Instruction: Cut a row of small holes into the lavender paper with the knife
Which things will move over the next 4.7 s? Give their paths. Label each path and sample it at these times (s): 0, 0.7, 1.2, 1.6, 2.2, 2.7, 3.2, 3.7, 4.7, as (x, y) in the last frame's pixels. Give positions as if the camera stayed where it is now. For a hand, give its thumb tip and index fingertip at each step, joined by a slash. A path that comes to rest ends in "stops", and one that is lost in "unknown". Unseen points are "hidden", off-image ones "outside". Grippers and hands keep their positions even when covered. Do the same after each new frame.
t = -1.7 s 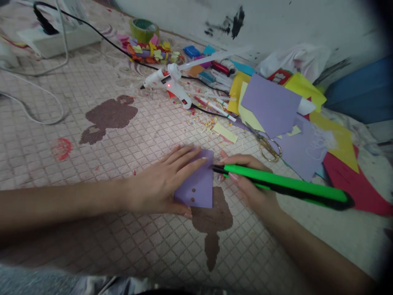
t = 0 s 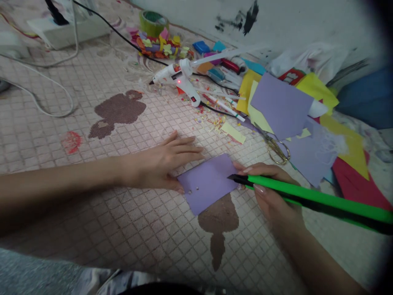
left hand: (185, 192)/(207, 160) (192, 207)/(211, 168) (191, 201)/(209, 166) (190, 201)/(210, 166) (190, 201)/(209, 167) (192, 196)/(215, 166) stops

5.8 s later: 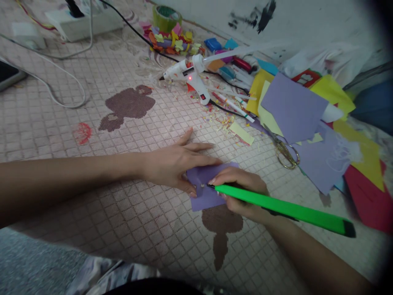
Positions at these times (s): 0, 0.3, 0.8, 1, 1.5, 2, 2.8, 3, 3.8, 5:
small lavender paper rectangle with holes: (212, 185) (213, 185) (212, 185) (212, 187) (217, 185) (221, 178) (217, 189) stops
green and black utility knife: (279, 206) (280, 201) (278, 210) (282, 195) (299, 186) (306, 213) (299, 181) (305, 179) (287, 180) (280, 172)
left hand: (197, 194)/(220, 164) (197, 195)/(221, 164) (197, 196)/(222, 164) (197, 195)/(222, 166) (199, 215)/(211, 169) (193, 166)/(205, 144) (200, 171)/(203, 172) (202, 183)/(204, 185) (203, 212)/(217, 198) (203, 212)/(217, 197)
right hand: (221, 190)/(213, 187) (221, 187)/(215, 184) (221, 192)/(213, 188) (229, 183)/(224, 178) (240, 171)/(238, 162) (252, 204)/(245, 197) (258, 174)/(254, 167) (243, 164)/(239, 157) (229, 170)/(224, 166) (229, 171)/(223, 166)

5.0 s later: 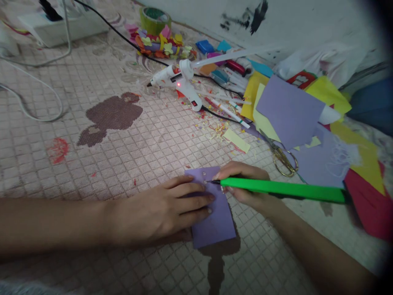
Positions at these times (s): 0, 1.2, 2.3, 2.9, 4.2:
green and black utility knife: (279, 189) (288, 206) (285, 201) (285, 202) (287, 214)

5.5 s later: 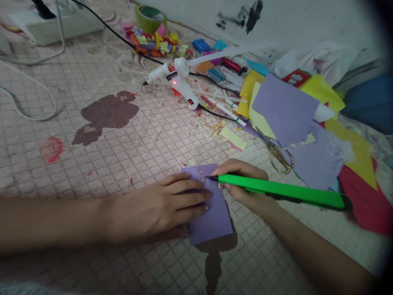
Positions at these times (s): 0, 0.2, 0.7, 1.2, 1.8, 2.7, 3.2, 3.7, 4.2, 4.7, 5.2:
green and black utility knife: (278, 190) (279, 195) (281, 199) (285, 207) (285, 210) (282, 206) (288, 206) (287, 209) (286, 210) (285, 182) (292, 214)
left hand: (192, 232)/(210, 212) (192, 231)/(211, 212) (192, 231)/(212, 213) (192, 232)/(210, 212) (193, 231)/(210, 211) (193, 231)/(210, 211) (193, 232)/(211, 211) (193, 233)/(211, 212) (192, 232)/(211, 212) (192, 221)/(207, 207) (188, 199)/(202, 184)
right hand: (221, 179)/(215, 178) (222, 180)/(214, 181) (221, 181)/(214, 181) (222, 183)/(215, 181) (222, 184)/(214, 181) (221, 185)/(212, 181) (222, 183)/(215, 179) (222, 185)/(215, 181) (221, 184)/(213, 181) (231, 173)/(230, 165) (239, 191)/(237, 182)

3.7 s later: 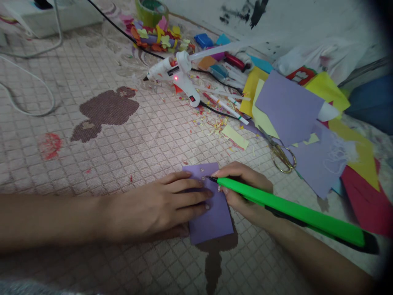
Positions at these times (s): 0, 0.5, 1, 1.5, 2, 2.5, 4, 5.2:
green and black utility knife: (291, 211) (289, 211) (289, 183) (295, 215) (296, 188) (291, 177) (306, 185) (316, 199)
left hand: (193, 232)/(212, 211) (192, 231)/(211, 211) (193, 220)/(208, 207) (188, 198)/(203, 183) (186, 176)/(199, 162) (186, 167)/(195, 162) (190, 210)/(233, 176) (197, 186)/(220, 165)
right hand: (223, 184)/(216, 180) (222, 183)/(214, 180) (232, 172)/(232, 164) (241, 191)/(239, 181) (244, 171)/(244, 161) (255, 169)/(251, 163) (262, 169)/(266, 160) (262, 171)/(263, 163)

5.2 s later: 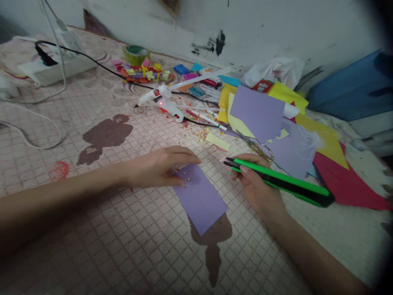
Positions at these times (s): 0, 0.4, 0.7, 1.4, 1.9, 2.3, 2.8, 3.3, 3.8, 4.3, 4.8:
green and black utility knife: (279, 180) (264, 191) (265, 196) (248, 194) (255, 202) (251, 182) (251, 183) (255, 179) (260, 201) (255, 198) (255, 200)
left hand: (189, 187)/(205, 166) (181, 200)/(200, 164) (184, 191)/(199, 165) (197, 250)/(205, 226) (196, 240)/(205, 226) (192, 221)/(199, 221) (197, 186)/(195, 189) (188, 158)/(183, 176) (194, 235)/(189, 235) (195, 233)/(194, 237) (194, 232)/(193, 234)
right hand: (240, 166)/(239, 160) (226, 181)/(225, 174) (229, 187)/(225, 180) (206, 187)/(201, 181) (208, 191)/(202, 182) (213, 181)/(211, 173) (216, 183)/(214, 173) (218, 174)/(218, 166) (212, 188)/(205, 181) (208, 191)/(201, 184) (209, 192)/(201, 185)

